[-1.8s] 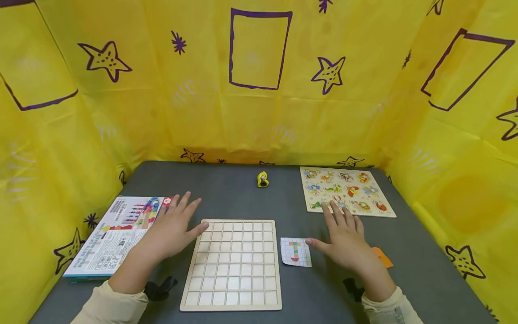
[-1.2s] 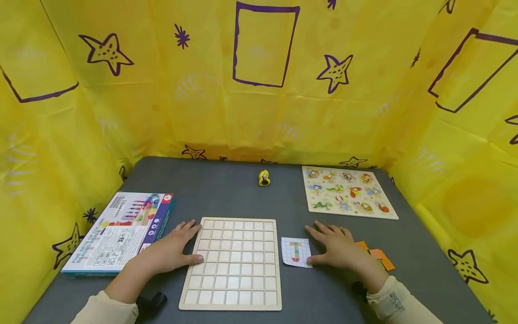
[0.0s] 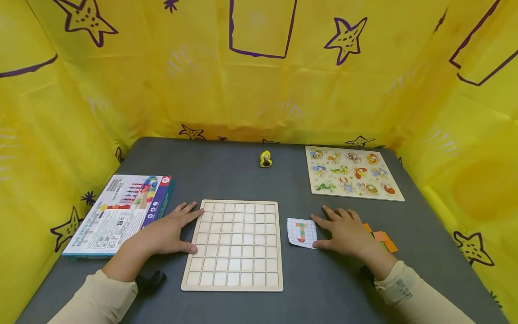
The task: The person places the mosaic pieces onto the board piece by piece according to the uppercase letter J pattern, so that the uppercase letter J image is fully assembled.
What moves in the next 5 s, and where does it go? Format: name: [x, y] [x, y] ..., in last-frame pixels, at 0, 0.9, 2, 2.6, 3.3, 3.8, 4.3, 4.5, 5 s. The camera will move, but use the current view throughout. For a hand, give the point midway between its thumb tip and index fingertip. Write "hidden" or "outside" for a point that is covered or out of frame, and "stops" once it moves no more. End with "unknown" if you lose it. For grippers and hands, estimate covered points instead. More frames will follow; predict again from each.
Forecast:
orange square tile: [367, 228] [367, 228] [367, 228] [367, 228] [367, 228] [363, 223] [362, 223] [362, 221] [299, 214]
left hand: [198, 231] [220, 230] unknown
right hand: [310, 231] [328, 233] [344, 233] [372, 223] [370, 226] [368, 224] [365, 225] [365, 224] [302, 216]

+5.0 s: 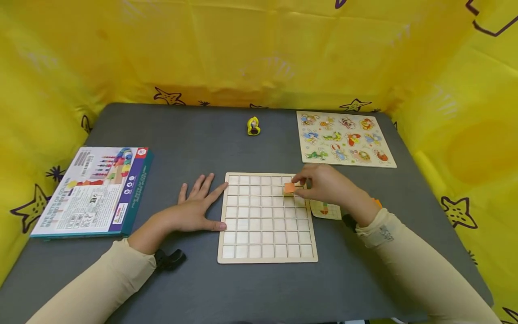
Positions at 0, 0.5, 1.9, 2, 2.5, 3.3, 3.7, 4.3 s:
orange square tile: [289, 188] [256, 189] stops
green square tile: [357, 205] [357, 205] [357, 205] [357, 205] [355, 205] [352, 202] [342, 193] [273, 188]
right hand: [292, 191] [256, 191] [354, 197] [359, 202] [357, 207] [358, 209] [346, 199] [278, 191]

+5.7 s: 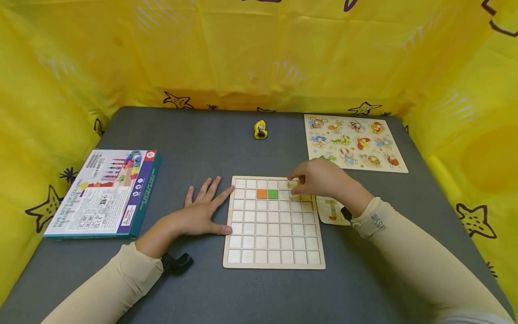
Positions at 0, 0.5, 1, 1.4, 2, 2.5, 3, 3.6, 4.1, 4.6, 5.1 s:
orange square tile: hidden [379, 208] [379, 208] [379, 208] [374, 206] [375, 206] [375, 207] [375, 207] [374, 206] [332, 192] [283, 194]
right hand: [288, 189] [356, 193] [387, 209] [382, 211] [377, 209] [379, 209] [379, 210] [380, 211] [379, 212] [335, 198] [286, 196]

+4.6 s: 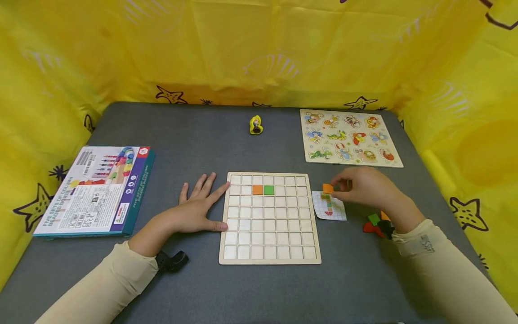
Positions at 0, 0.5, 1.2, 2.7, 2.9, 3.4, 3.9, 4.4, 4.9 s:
orange square tile: [328, 188] [279, 190] stops
orange square tile: [381, 203] [381, 203] [381, 203] [381, 203] [379, 202] [358, 194] [278, 196] [270, 199] [269, 200]
right hand: [331, 194] [281, 192] [297, 188] [385, 205] [383, 205] [362, 198] [281, 199] [272, 201] [269, 203]

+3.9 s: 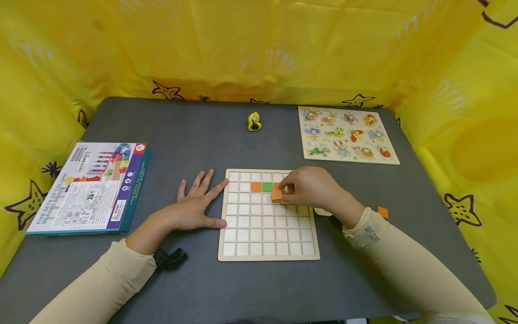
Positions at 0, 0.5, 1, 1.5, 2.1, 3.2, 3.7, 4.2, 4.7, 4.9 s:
green square tile: [372, 215] [372, 215] [372, 215] [372, 215] [372, 215] [370, 210] [368, 208] [366, 207] [355, 202] [331, 201]
right hand: [280, 196] [271, 198] [268, 200] [313, 188] [377, 214] [375, 214] [372, 212] [371, 212] [359, 208] [334, 206]

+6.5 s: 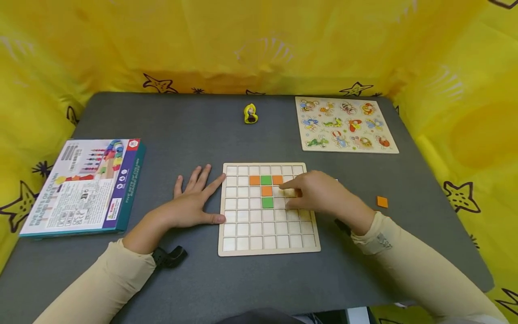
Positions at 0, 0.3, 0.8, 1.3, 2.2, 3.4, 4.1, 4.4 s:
orange square tile: [382, 202] [382, 202] [382, 202] [382, 203] [303, 203] [267, 214] stops
right hand: [282, 201] [348, 194] [393, 208] [386, 206] [307, 207] [270, 218] [345, 207] [373, 223]

